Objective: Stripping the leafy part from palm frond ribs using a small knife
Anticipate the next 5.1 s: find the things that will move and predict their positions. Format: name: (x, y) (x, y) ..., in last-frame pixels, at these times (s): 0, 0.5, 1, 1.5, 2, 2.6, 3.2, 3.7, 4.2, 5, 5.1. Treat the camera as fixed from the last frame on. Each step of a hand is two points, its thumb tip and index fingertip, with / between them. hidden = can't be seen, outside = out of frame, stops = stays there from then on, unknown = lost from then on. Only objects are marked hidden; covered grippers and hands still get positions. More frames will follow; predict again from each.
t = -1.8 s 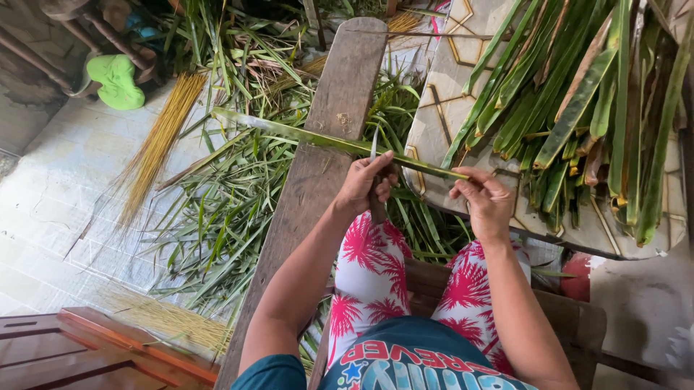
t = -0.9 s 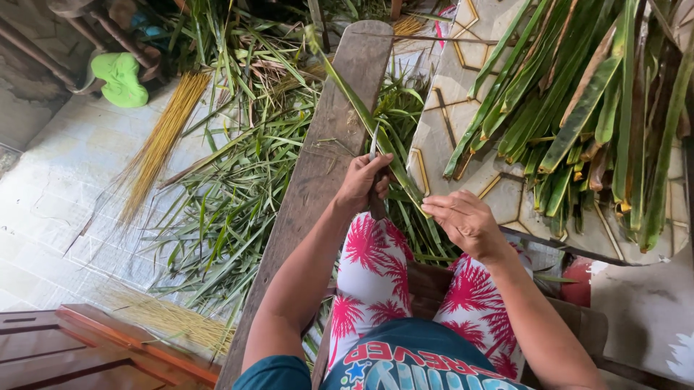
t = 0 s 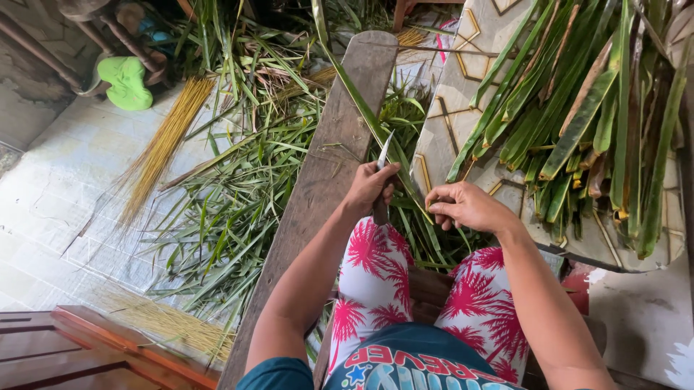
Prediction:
small knife with dark handle: (381, 178) (373, 174) (374, 174) (375, 172) (404, 180) (417, 187) (415, 200) (413, 182) (421, 208) stops
palm leaflet with thin rib: (369, 117) (349, 133) (354, 136) (353, 136) (307, 123) (315, 142) (295, 199) (278, 172) (284, 156) (286, 158) (277, 155)
left hand: (398, 166)/(390, 175) (387, 155)/(382, 166) (386, 154)/(383, 165) (388, 154)/(385, 164) (423, 180)/(422, 155) (417, 188)/(420, 177) (420, 192)/(429, 182) (418, 181)/(413, 175) (421, 199)/(427, 199) stops
right hand: (434, 209)/(427, 211) (440, 181)/(443, 171) (448, 179)/(444, 186) (446, 182)/(445, 184) (442, 178)/(443, 175) (430, 185)/(426, 177) (447, 174)/(444, 171) (452, 170)/(454, 172) (452, 175)/(456, 178) (440, 182)/(448, 184) (440, 182)/(449, 184)

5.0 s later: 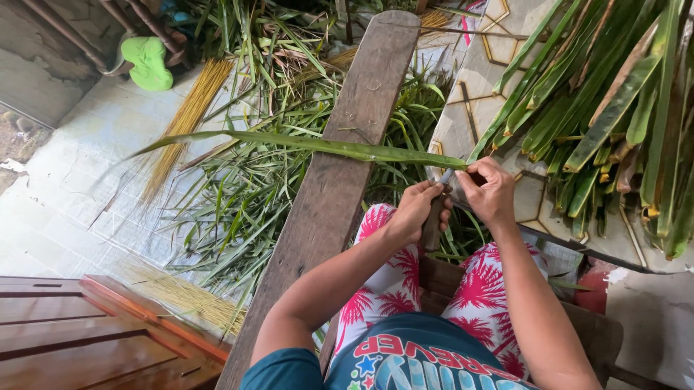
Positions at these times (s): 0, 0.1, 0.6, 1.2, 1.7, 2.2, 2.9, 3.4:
small knife with dark handle: (438, 199) (438, 199) (425, 195) (418, 192) (362, 168) (367, 170) (369, 171) (352, 164)
palm leaflet with thin rib: (298, 142) (289, 138) (286, 138) (286, 135) (319, 127) (317, 129) (322, 113) (347, 123)
left hand: (439, 184)/(446, 189) (439, 184)/(445, 188) (425, 177)/(432, 182) (416, 176)/(424, 180) (355, 150)/(362, 152) (366, 154)/(372, 159) (373, 154)/(375, 158) (350, 147)/(355, 149)
right hand: (456, 172)/(465, 174) (456, 172)/(466, 174) (455, 173)/(464, 176) (455, 174)/(464, 178) (466, 175)/(468, 171) (455, 169)/(467, 130) (398, 163)/(406, 164) (422, 175)/(429, 171)

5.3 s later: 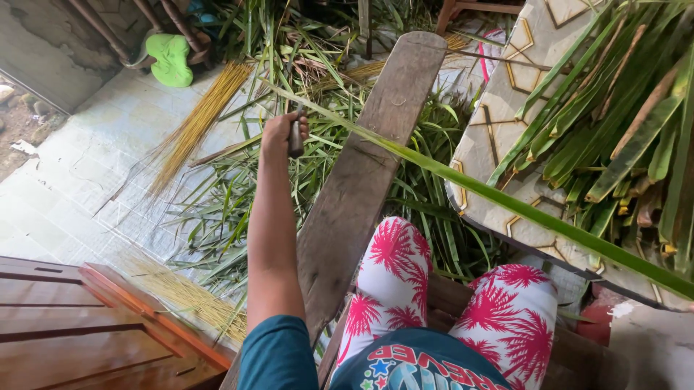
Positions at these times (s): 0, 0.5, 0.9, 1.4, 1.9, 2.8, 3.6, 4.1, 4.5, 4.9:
small knife with dark handle: (296, 128) (239, 128) (245, 119) (413, 149) (381, 150) (355, 155) (411, 185) (420, 194) stops
palm leaflet with thin rib: (466, 182) (478, 187) (463, 153) (433, 83) (382, 90) (355, 92) (406, 125) (416, 124) (417, 126) (432, 128)
green palm leaf strip: hidden hidden hidden (456, 105) (397, 93) (343, 111) (335, 144) hidden hidden hidden
left hand: (293, 112)/(298, 115) (230, 111)/(237, 111) (239, 98)/(242, 104) (430, 145)/(421, 159) (397, 135)/(392, 145) (365, 139)/(364, 145) (426, 173)/(424, 178) (436, 183)/(432, 188) (436, 181)/(430, 186) (437, 177)/(432, 184)

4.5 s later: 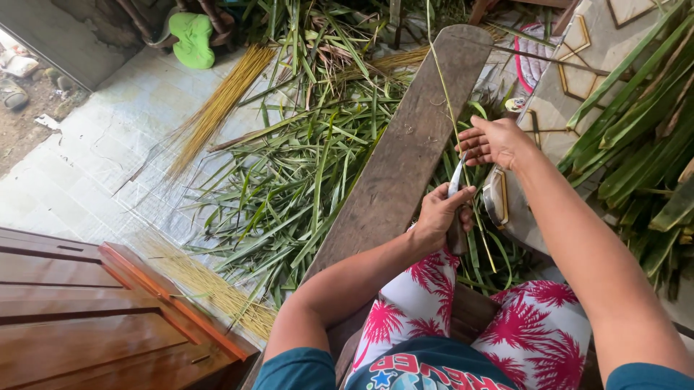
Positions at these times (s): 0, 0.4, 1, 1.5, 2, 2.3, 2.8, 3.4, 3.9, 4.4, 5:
small knife with dark handle: (454, 202) (455, 202) (386, 153) (386, 152) (386, 151) (386, 152) (386, 152) (387, 151) (388, 151) (399, 157) (399, 157)
palm leaflet with thin rib: (454, 128) (468, 130) (444, 185) (445, 185) (444, 189) (445, 191) (446, 194) (447, 186) (448, 197) (455, 192) (445, 196)
left hand: (472, 189)/(463, 193) (473, 185)/(466, 192) (391, 130)/(399, 133) (391, 130)/(397, 136) (391, 132)/(396, 141) (391, 132)/(395, 140) (390, 133)/(394, 139) (392, 130)/(399, 136) (398, 132)/(398, 141) (412, 139)/(411, 153) (415, 141)/(414, 150)
right hand: (474, 115)/(463, 136) (468, 132)/(468, 132) (509, 254)/(505, 243) (509, 263)/(502, 251) (508, 265)/(500, 253) (507, 263)/(501, 251) (508, 262)/(500, 252) (509, 262)/(502, 252) (504, 267)/(495, 258) (479, 219)/(478, 214) (478, 167)/(479, 147)

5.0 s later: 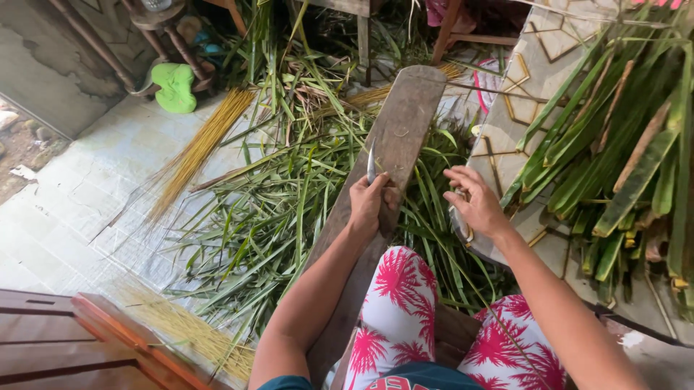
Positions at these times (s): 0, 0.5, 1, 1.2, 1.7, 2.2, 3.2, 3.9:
small knife with dark handle: (373, 188) (377, 190) (378, 192) (382, 195) (379, 194) (378, 193) (390, 193) (399, 206)
palm leaflet with thin rib: (419, 222) (424, 229) (422, 232) (422, 222) (423, 218) (422, 232) (422, 203) (423, 200)
left hand: (387, 173)/(387, 181) (389, 175)/(385, 178) (392, 176)/(387, 178) (395, 180)/(392, 182) (393, 178)/(389, 184) (393, 180)/(391, 183) (390, 178)/(398, 172) (405, 189)/(410, 180)
right hand: (446, 194)/(445, 175) (430, 193)/(440, 205) (417, 219)/(425, 209) (417, 220)/(425, 219) (420, 235)/(428, 235) (429, 254)/(434, 248) (421, 206)/(422, 205) (421, 208)/(422, 202)

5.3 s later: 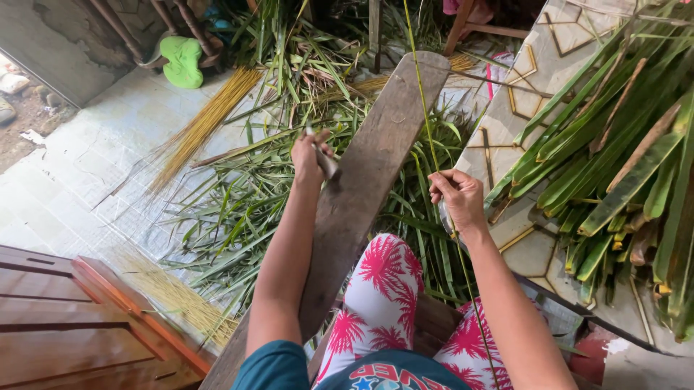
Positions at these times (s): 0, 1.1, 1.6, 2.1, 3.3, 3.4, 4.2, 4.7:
small knife with dark handle: (320, 155) (366, 137) (337, 159) (367, 162) (408, 192) (408, 192) (412, 194) (399, 175)
palm leaflet with thin rib: (437, 168) (439, 169) (438, 171) (431, 170) (438, 175) (438, 175) (441, 182) (436, 179)
left hand: (316, 133)/(312, 130) (372, 117)/(377, 111) (347, 137)/(350, 123) (375, 142)/(385, 128) (420, 177)/(428, 164) (421, 178)/(431, 165) (424, 183)/(433, 174) (408, 163)/(415, 153)
right hand: (432, 174)/(430, 177) (433, 174)/(432, 179) (432, 175)/(431, 179) (430, 176)/(430, 182) (436, 176)/(432, 179) (438, 178)/(434, 182) (446, 182)/(442, 191) (443, 182)/(439, 193)

